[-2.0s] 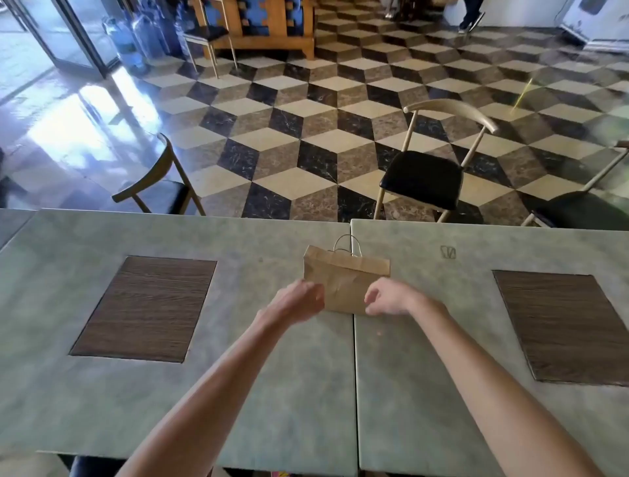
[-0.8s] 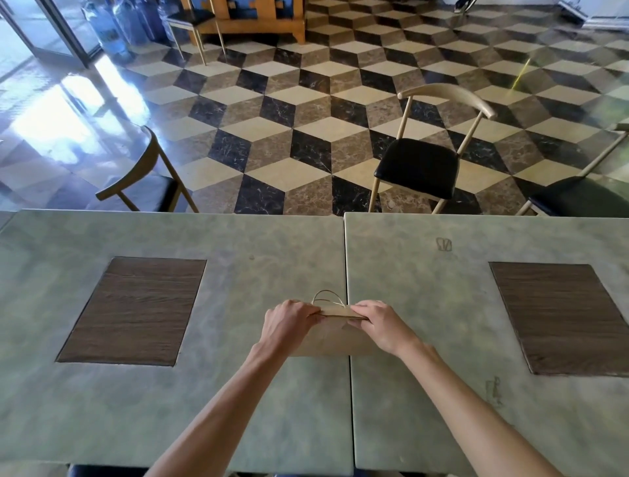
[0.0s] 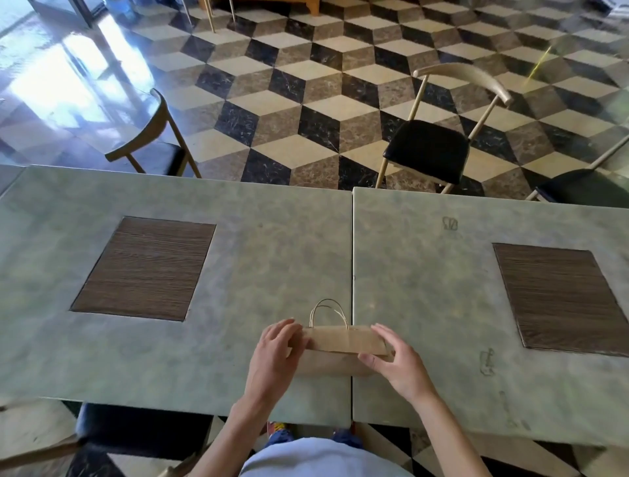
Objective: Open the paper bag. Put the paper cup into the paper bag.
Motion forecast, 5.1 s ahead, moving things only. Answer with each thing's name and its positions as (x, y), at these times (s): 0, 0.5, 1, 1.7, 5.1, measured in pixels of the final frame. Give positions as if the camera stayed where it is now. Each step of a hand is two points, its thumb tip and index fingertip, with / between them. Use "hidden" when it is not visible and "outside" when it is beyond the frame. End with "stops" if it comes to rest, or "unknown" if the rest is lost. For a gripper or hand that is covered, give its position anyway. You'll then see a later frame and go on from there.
brown paper bag with handles: (337, 350) (328, 346) (329, 346) (326, 329) (332, 293)
left hand: (304, 339)/(301, 331) (283, 322)/(292, 336) (302, 335)/(302, 341) (271, 323)/(272, 334) (296, 303)/(292, 304)
right hand: (358, 356)/(371, 326) (366, 327)/(363, 332) (355, 345)/(359, 350) (387, 320)/(395, 329) (361, 309)/(362, 313)

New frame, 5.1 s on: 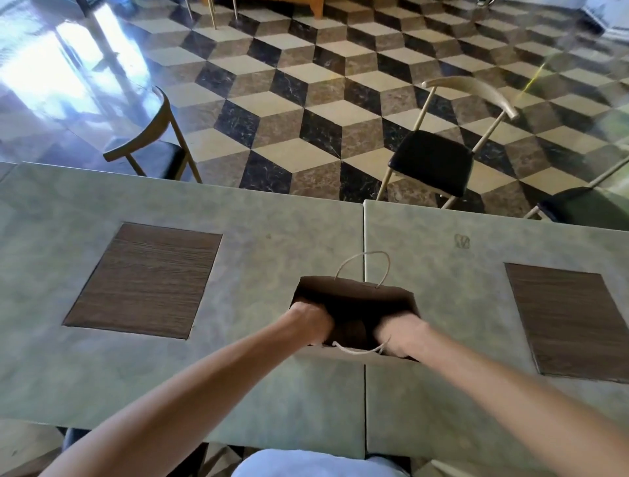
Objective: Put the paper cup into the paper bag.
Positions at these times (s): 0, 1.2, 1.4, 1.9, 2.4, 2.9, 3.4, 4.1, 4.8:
brown paper bag with handles: (354, 320) (357, 306) (356, 306) (358, 308) (360, 305) (351, 306) (356, 302) stops
printed paper cup: (351, 332) (351, 332) (351, 332) (351, 332) (351, 332) (351, 332) (329, 331) (338, 322) (366, 324)
left hand: (316, 329)/(310, 329) (303, 332)/(306, 267) (304, 337)/(309, 267) (305, 346)/(314, 266) (307, 340)/(316, 263) (310, 337)/(320, 263) (317, 334)/(321, 259) (317, 338)/(316, 266) (322, 336)/(315, 263)
right hand: (385, 338)/(384, 341) (408, 327)/(401, 275) (401, 335)/(399, 274) (397, 338)/(390, 269) (399, 335)/(393, 268) (366, 305)/(357, 290) (335, 328)/(327, 317) (333, 326)/(341, 320) (333, 307)/(336, 322)

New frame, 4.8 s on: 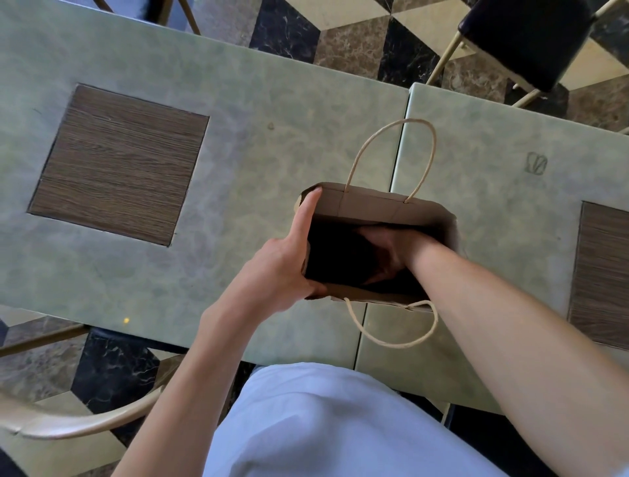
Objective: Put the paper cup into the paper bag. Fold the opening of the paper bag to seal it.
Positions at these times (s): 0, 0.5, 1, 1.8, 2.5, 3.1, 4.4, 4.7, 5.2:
brown paper bag with handles: (374, 248) (376, 241) (374, 245) (366, 236) (369, 231) (366, 243) (349, 249) stops
printed paper cup: (379, 262) (394, 262) (378, 256) (378, 256) (378, 256) hidden hidden hidden hidden
left hand: (318, 285)/(321, 186) (324, 281)/(321, 184) (317, 287)/(319, 189) (292, 264)/(303, 176) (311, 278)/(287, 178) (309, 250)/(320, 244) (324, 252)/(344, 222) (339, 261)/(337, 224) (340, 225)/(335, 217)
right hand: (341, 237)/(342, 253) (378, 235)/(376, 260) (443, 250)/(450, 215) (448, 268)/(472, 191) (448, 278)/(439, 245) (407, 275)/(406, 255) (372, 262)/(364, 230) (348, 271)/(364, 234) (356, 232)/(361, 234)

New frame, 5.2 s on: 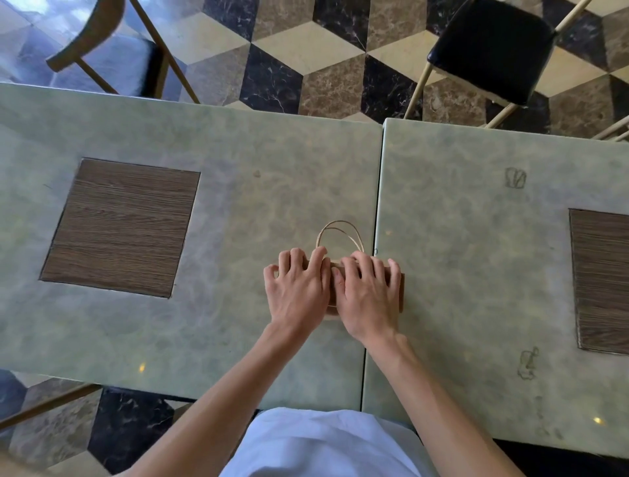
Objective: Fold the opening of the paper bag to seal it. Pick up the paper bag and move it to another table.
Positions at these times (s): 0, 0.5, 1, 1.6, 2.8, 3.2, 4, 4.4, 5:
brown paper bag with handles: (334, 287) (335, 288) (336, 289) (341, 282) (360, 224) (355, 220) (357, 222) (357, 231) (366, 187)
left hand: (324, 264)/(321, 256) (322, 269)/(314, 242) (318, 275)/(277, 275) (317, 269)/(314, 273) (337, 192)/(317, 180) (347, 201)/(322, 191) (339, 192)/(306, 205) (335, 198)/(328, 211) (305, 117)/(312, 161)
right hand: (341, 269)/(347, 270) (353, 271)/(348, 255) (364, 280)/(388, 292) (369, 269)/(386, 271) (388, 200)/(411, 190) (369, 196)/(382, 195) (377, 203)/(411, 220) (401, 209)/(406, 227) (447, 146)/(446, 181)

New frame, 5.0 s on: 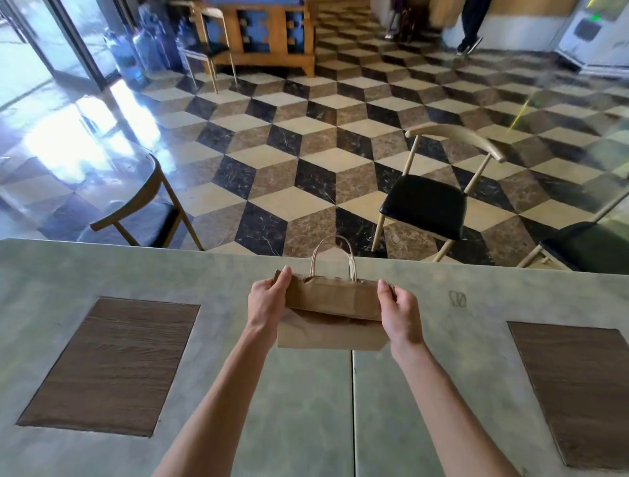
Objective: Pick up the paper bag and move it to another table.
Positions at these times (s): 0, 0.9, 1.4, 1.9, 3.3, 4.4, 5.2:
brown paper bag with handles: (332, 312) (361, 153) (359, 78) (298, 85) hidden hidden hidden
left hand: (287, 267)/(292, 294) (263, 53)/(268, 81) outside outside unknown
right hand: (382, 282)/(385, 305) (458, 61)/(440, 87) outside outside unknown

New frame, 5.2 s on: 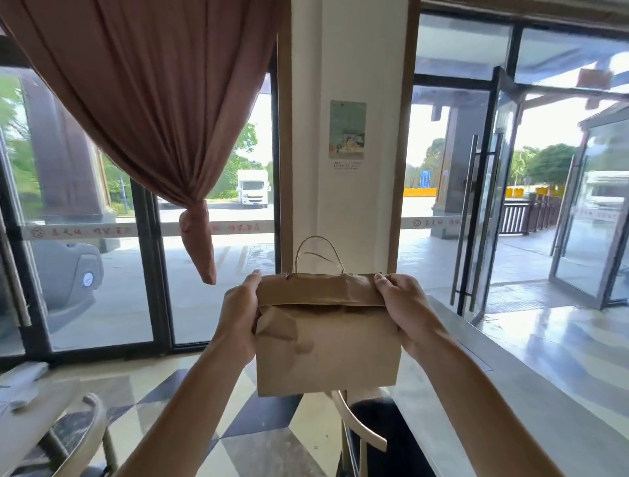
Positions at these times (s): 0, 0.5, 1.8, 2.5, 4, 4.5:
brown paper bag with handles: (327, 333) (309, 271) (394, 248) (424, 262) (420, 328) (421, 321)
left hand: (259, 270)/(274, 281) (272, 236)/(280, 244) (383, 227)/(386, 233) (424, 244)/(425, 251) (419, 316)/(408, 316) (414, 323)/(427, 318)
right hand: (378, 275)/(367, 293) (344, 240)/(339, 253) (419, 232)/(417, 236) (445, 251)/(439, 256) (440, 340)/(434, 337) (413, 321)/(427, 322)

